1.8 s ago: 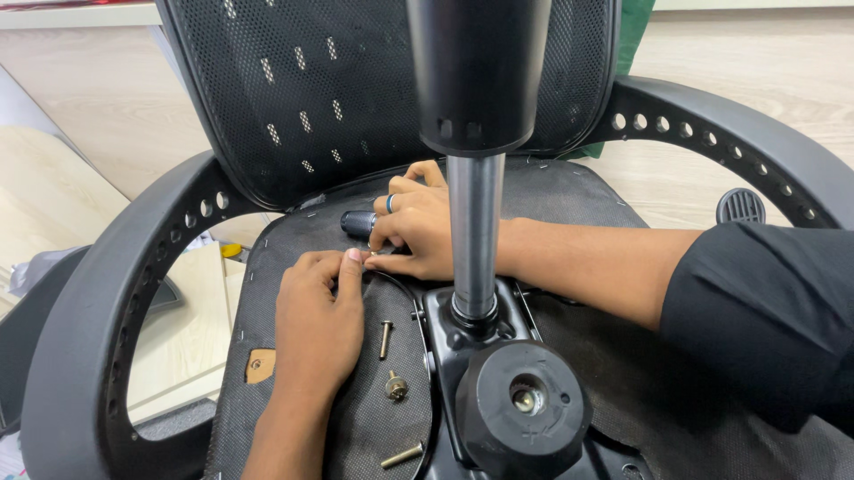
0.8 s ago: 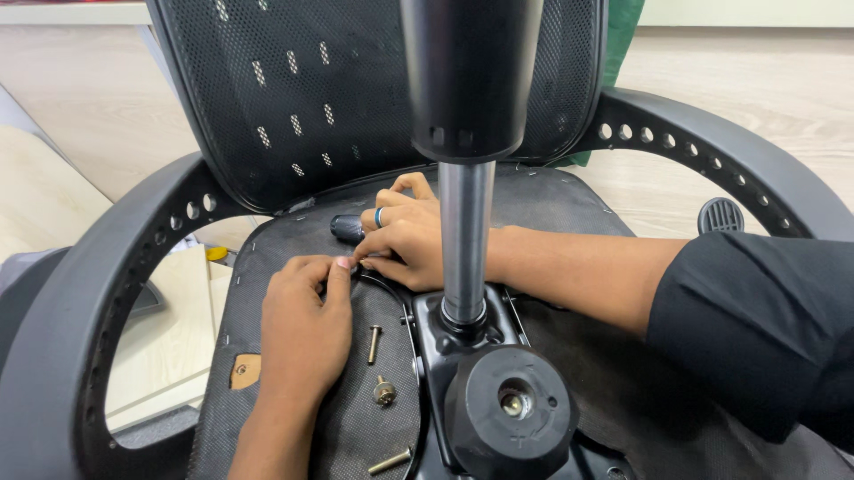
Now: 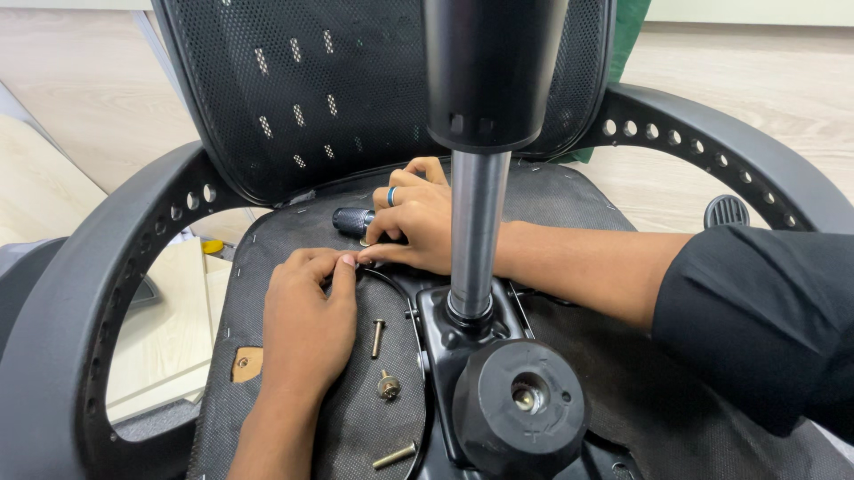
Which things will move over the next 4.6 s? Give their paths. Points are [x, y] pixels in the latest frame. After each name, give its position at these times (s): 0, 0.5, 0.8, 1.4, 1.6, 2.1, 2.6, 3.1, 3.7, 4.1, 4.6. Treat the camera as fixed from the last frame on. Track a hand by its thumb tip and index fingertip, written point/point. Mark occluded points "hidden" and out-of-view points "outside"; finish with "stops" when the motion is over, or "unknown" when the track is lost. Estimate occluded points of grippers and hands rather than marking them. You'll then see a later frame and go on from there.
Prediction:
black-handled screwdriver: [356, 221] [355, 220] [355, 221] [353, 223] [355, 224] [350, 222] [346, 225] [349, 224] [361, 224] [374, 223] [374, 223]
left hand: [346, 259]/[355, 261] [350, 260]/[358, 258] [350, 261]/[359, 262] [339, 258]/[356, 264] [336, 254]/[352, 259] [342, 245]/[353, 265] [337, 248]/[348, 268] [348, 250]/[350, 247] [357, 256]/[361, 250] [362, 260]/[353, 247] [371, 260]/[362, 250]
right hand: [365, 268]/[378, 247] [369, 267]/[379, 251] [360, 267]/[379, 249] [366, 265]/[367, 261] [367, 268]/[365, 261] [361, 267]/[367, 261] [357, 271]/[378, 253] [367, 259]/[369, 252] [382, 236]/[373, 203] [386, 240]/[379, 211] [386, 239]/[379, 210]

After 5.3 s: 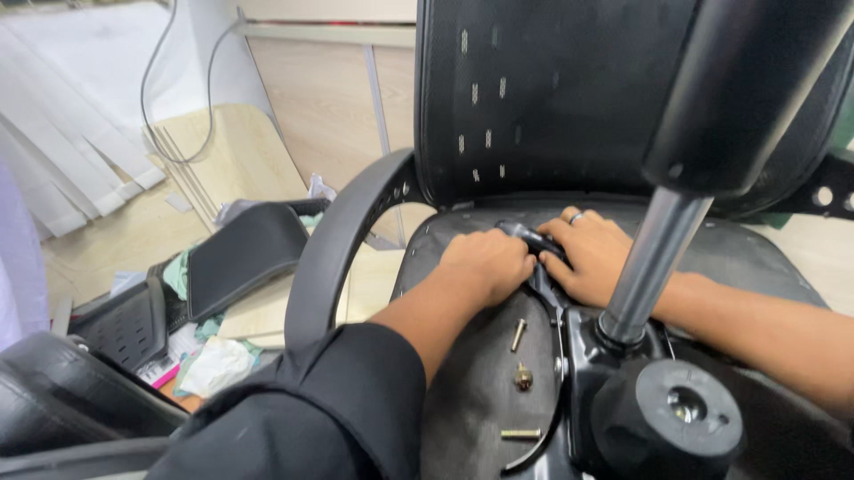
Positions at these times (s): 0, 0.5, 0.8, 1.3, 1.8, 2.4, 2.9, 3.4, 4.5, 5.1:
left hand: [531, 259]/[512, 267] [538, 258]/[509, 273] [534, 265]/[513, 252] [536, 268]/[518, 263] [533, 266]/[513, 267] [537, 267]/[519, 253] [532, 270]/[509, 268] [544, 258]/[506, 265] [531, 268]/[507, 262] [529, 265]/[530, 262]

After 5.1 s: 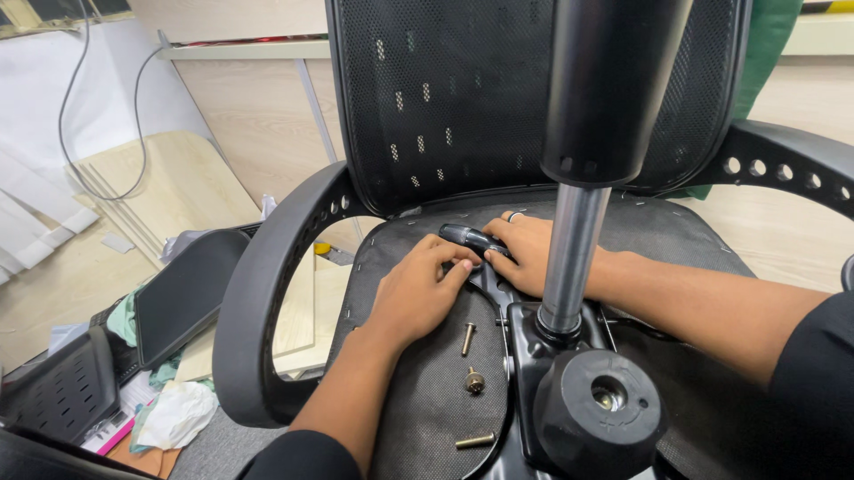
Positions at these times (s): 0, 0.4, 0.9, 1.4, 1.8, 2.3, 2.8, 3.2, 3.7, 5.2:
brass bolt with washer: [476, 263] [479, 264] [482, 265] [475, 264] [469, 263] [463, 257] [457, 256] [459, 265] [463, 262] hidden
left hand: [468, 265]/[471, 261] [474, 268]/[469, 266] [480, 263]/[466, 265] [481, 261]/[456, 274] [463, 261]/[465, 260] [465, 261]/[458, 265] [470, 259]/[449, 285] [464, 267]/[462, 264] stops

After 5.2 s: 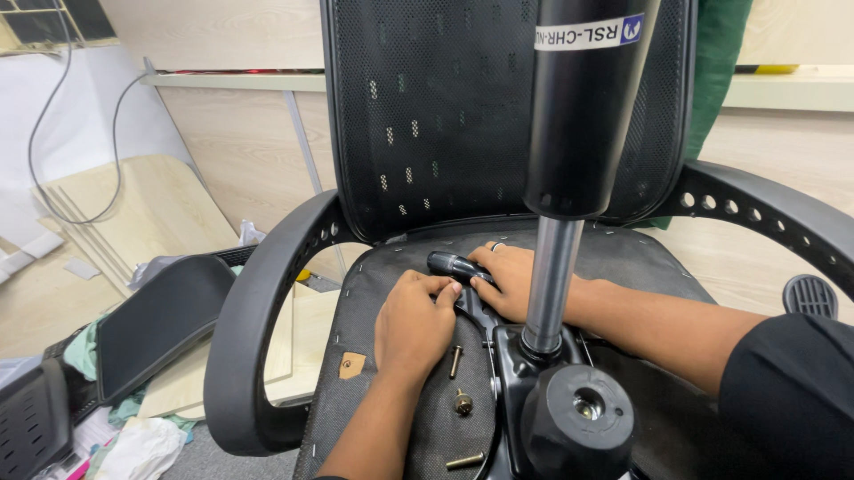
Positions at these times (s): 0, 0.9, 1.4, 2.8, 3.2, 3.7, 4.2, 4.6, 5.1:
black-handled screwdriver: [459, 268] [488, 269] stops
right hand: [476, 281]/[475, 261] [513, 283]/[507, 263] stops

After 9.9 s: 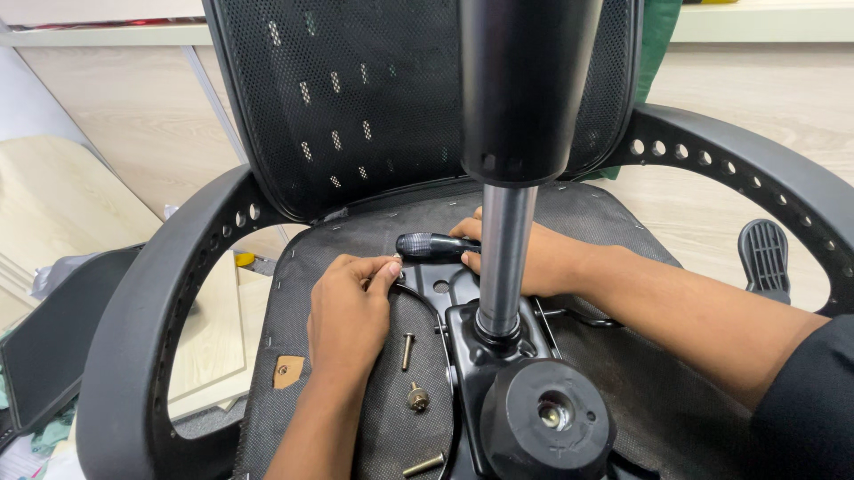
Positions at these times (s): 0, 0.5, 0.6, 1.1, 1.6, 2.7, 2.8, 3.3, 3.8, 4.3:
left hand: [394, 266]/[395, 264] [400, 267]/[399, 259] [402, 266]/[402, 262] [415, 268]/[397, 271] [409, 266]/[400, 271] [404, 266]/[400, 261] [404, 266]/[400, 262] [399, 263]/[403, 262] [413, 268]/[397, 257] [403, 264]/[399, 266]

